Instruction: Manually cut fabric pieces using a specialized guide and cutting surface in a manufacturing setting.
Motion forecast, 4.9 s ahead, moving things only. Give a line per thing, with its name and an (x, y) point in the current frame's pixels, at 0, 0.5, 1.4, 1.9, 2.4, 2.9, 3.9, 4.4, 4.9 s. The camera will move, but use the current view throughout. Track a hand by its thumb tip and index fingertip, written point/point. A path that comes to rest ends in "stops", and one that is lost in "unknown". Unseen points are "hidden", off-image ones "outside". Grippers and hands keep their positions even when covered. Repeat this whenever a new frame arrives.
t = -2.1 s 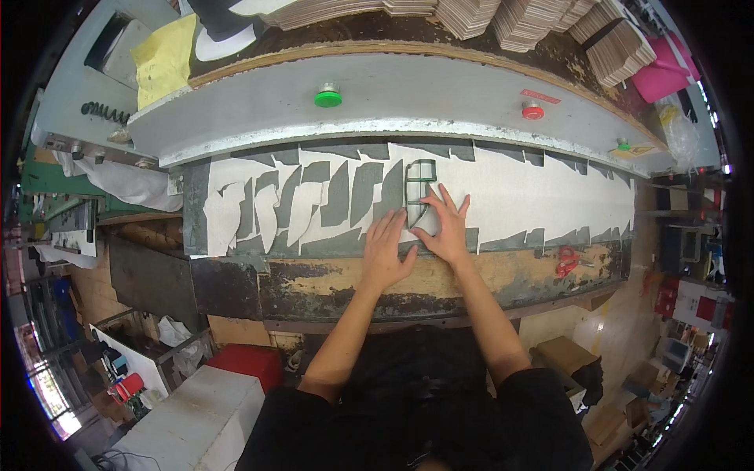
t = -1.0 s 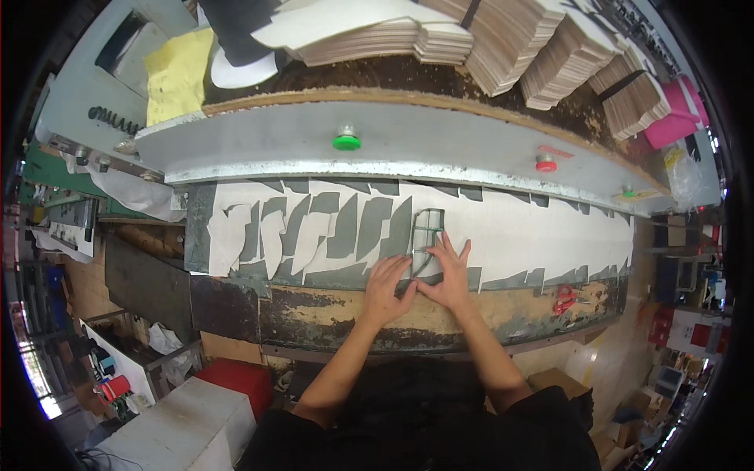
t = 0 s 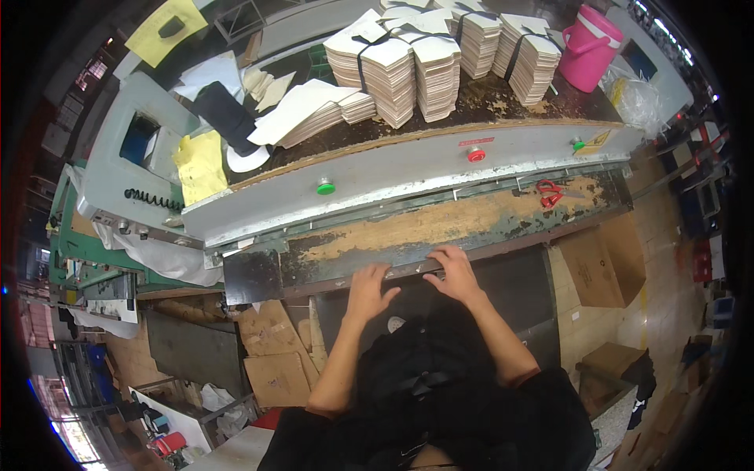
worn sliding press table: (412, 228) (414, 227) (415, 290) (415, 290) (415, 290) (422, 281) (417, 245) (418, 263) (428, 296)
left hand: (395, 285)/(386, 268) (393, 275)/(384, 263) (414, 285)/(398, 263) (432, 281)/(417, 252) (432, 285)/(417, 253) (375, 247)/(354, 234) (400, 305)/(387, 294) (411, 282)/(398, 268) (427, 278)/(415, 258)
right hand: (424, 279)/(427, 258) (425, 269)/(432, 252) (438, 248)/(429, 240) (437, 266)/(439, 257) (436, 263)/(440, 254) (436, 298)/(441, 283) (437, 298)/(445, 282) (449, 266)/(442, 254) (444, 254)/(445, 242)

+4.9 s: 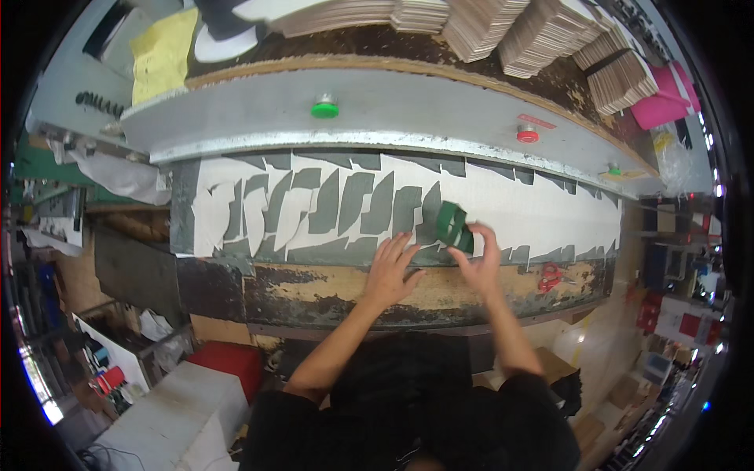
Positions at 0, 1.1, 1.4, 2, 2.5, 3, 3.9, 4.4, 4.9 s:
green metal cutting die: (452, 226) (469, 207) (463, 208) (460, 208) (461, 199) (461, 199) (461, 199) (491, 238) (479, 236)
worn sliding press table: (398, 271) (398, 271) (398, 271) (398, 271) (412, 256) (436, 236) (432, 260) (417, 289) (417, 289)
left hand: (422, 271)/(417, 242) (452, 265)/(444, 227) (450, 261)/(442, 226) (451, 264)/(442, 229) (348, 130)/(276, 124) (415, 266)/(403, 245) (448, 286)/(436, 254) unknown
right hand: (454, 250)/(461, 236) (448, 244)/(454, 214) (445, 243)/(454, 212) (448, 247)/(460, 218) (457, 308)/(461, 291) (471, 303)/(478, 288) (465, 259)/(479, 242) (485, 245)/(491, 227) (468, 265)/(476, 253)

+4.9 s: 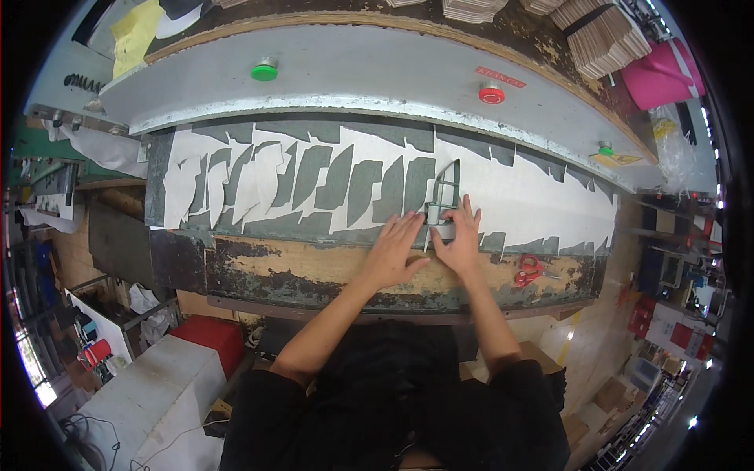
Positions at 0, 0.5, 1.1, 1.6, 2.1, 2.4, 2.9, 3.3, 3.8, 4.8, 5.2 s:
green metal cutting die: (444, 197) (444, 189) (455, 170) (455, 170) (455, 170) (455, 170) (443, 203) (470, 206) (465, 205) (481, 190) (481, 190)
worn sliding press table: (377, 252) (377, 252) (391, 230) (410, 210) (410, 196) (398, 212) (383, 258) (383, 258) (383, 258) (401, 240) (406, 213)
left hand: (423, 259)/(418, 213) (429, 256)/(422, 210) (314, 139)/(300, 136) (349, 234)/(340, 232) (369, 263)/(354, 245) (372, 277)/(356, 263) (421, 257)/(420, 220) (425, 260)/(424, 230) (454, 264)/(443, 219) (431, 308)/(429, 288) (439, 301)/(438, 270)
right hand: (435, 230)/(443, 217) (429, 222)/(448, 215) (427, 279)/(442, 273) (433, 275)/(450, 264) (424, 266)/(445, 249) (431, 289)/(443, 275) (456, 208)/(449, 190) (452, 228)/(472, 208) (443, 245)/(455, 215) (528, 205)/(531, 213) (546, 226)/(544, 222)

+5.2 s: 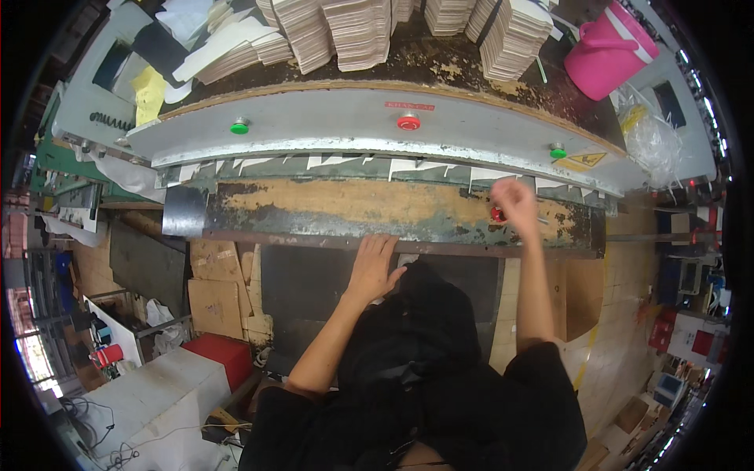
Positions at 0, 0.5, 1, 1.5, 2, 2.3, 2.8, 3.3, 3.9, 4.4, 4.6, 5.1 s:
green metal cutting die: (417, 161) (417, 161) (417, 161) (417, 161) (421, 175) (437, 186) (435, 189) (436, 188) (441, 175) stops
worn sliding press table: (379, 205) (408, 191) (398, 209) (370, 247) (370, 247) (370, 247) (370, 247) (370, 247) (384, 230) (390, 222) (394, 214) (384, 225)
left hand: (405, 268)/(398, 236) (410, 246)/(407, 226) (408, 246)/(402, 230) (405, 237)/(399, 208) (402, 248)/(400, 222) (406, 242)/(403, 218) (428, 245)/(422, 208) (429, 242)/(422, 207) (404, 281)/(393, 269) (409, 275)/(396, 260) (408, 271)/(398, 255) (408, 265)/(399, 249)
right hand: (493, 190)/(493, 189) (446, 251)/(458, 226) (444, 249)/(455, 240) (418, 185)/(429, 172) (433, 205)/(430, 186) (447, 214)/(443, 207) (435, 222)/(447, 212) (434, 220)/(447, 211) (517, 153)/(522, 169) (443, 278)/(452, 262) (443, 274)/(452, 257) (453, 268)/(455, 253)

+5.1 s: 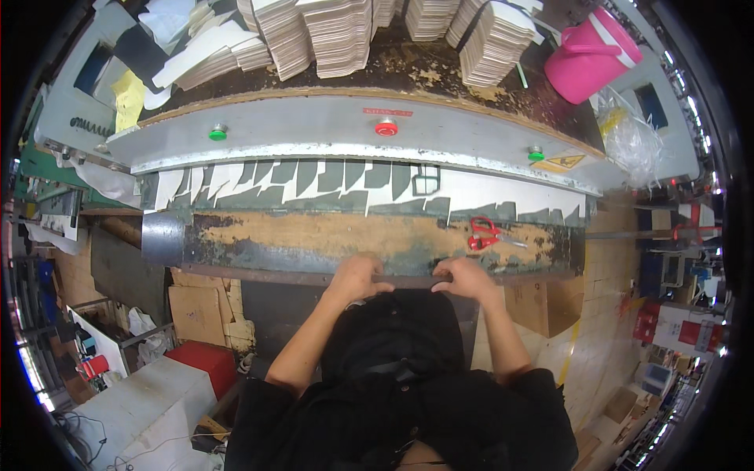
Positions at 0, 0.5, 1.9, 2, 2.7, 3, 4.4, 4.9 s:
green metal cutting die: (426, 179) (419, 208) (441, 200) (438, 199) (436, 201) (437, 201) hidden (447, 192)
worn sliding press table: (365, 232) (360, 275) (360, 275) (360, 275) (360, 275) (360, 275) (385, 244) (386, 247)
left hand: (391, 279)/(381, 263) (391, 270)/(393, 245) (408, 240)/(399, 215) (433, 246)/(423, 213) (433, 245)/(424, 215) (434, 246)/(425, 218) (427, 301)/(423, 286) (427, 299)/(420, 285)
right hand: (437, 282)/(440, 266) (431, 211)/(426, 201) (434, 228)/(442, 205) (430, 233)/(436, 206) (429, 234)/(435, 207) (430, 236)/(435, 209) (452, 303)/(462, 287) (452, 296)/(462, 283)

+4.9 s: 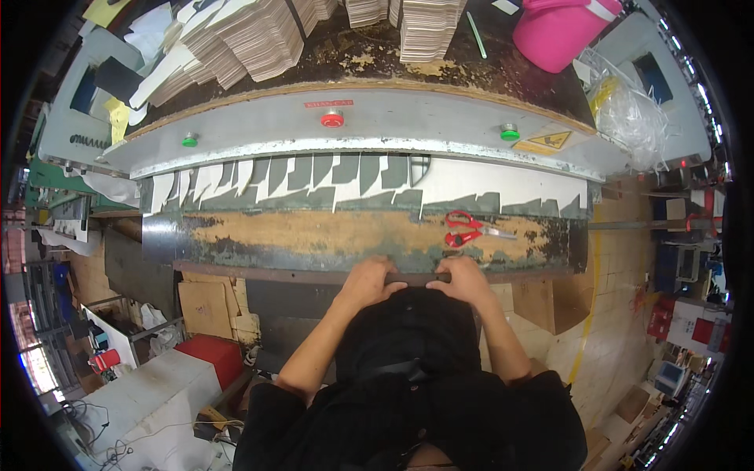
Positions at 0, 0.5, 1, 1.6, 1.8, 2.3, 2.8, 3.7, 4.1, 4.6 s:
green metal cutting die: (419, 170) (422, 189) (431, 200) (431, 197) (431, 189) (431, 189) (431, 189) (431, 189) (448, 193) (451, 196)
worn sliding press table: (363, 231) (348, 243) (348, 243) (348, 243) (348, 243) (359, 239) (373, 241) (353, 237) stops
left hand: (401, 284)/(394, 269) (405, 250)/(394, 215) (416, 243)/(407, 210) (420, 242)/(414, 209) (412, 250)/(410, 225) (402, 294)/(392, 279) (404, 294)/(398, 276) (419, 240)/(410, 209) (410, 247)/(404, 219) (442, 251)/(435, 213)
right hand: (430, 282)/(441, 268) (421, 200)/(422, 177) (431, 229)/(432, 218) (430, 224)/(436, 218) (437, 213)/(443, 201) (465, 203)/(469, 204) (439, 295)/(449, 277) (438, 185)/(424, 181) (438, 204)/(454, 191) (441, 228)/(448, 200)

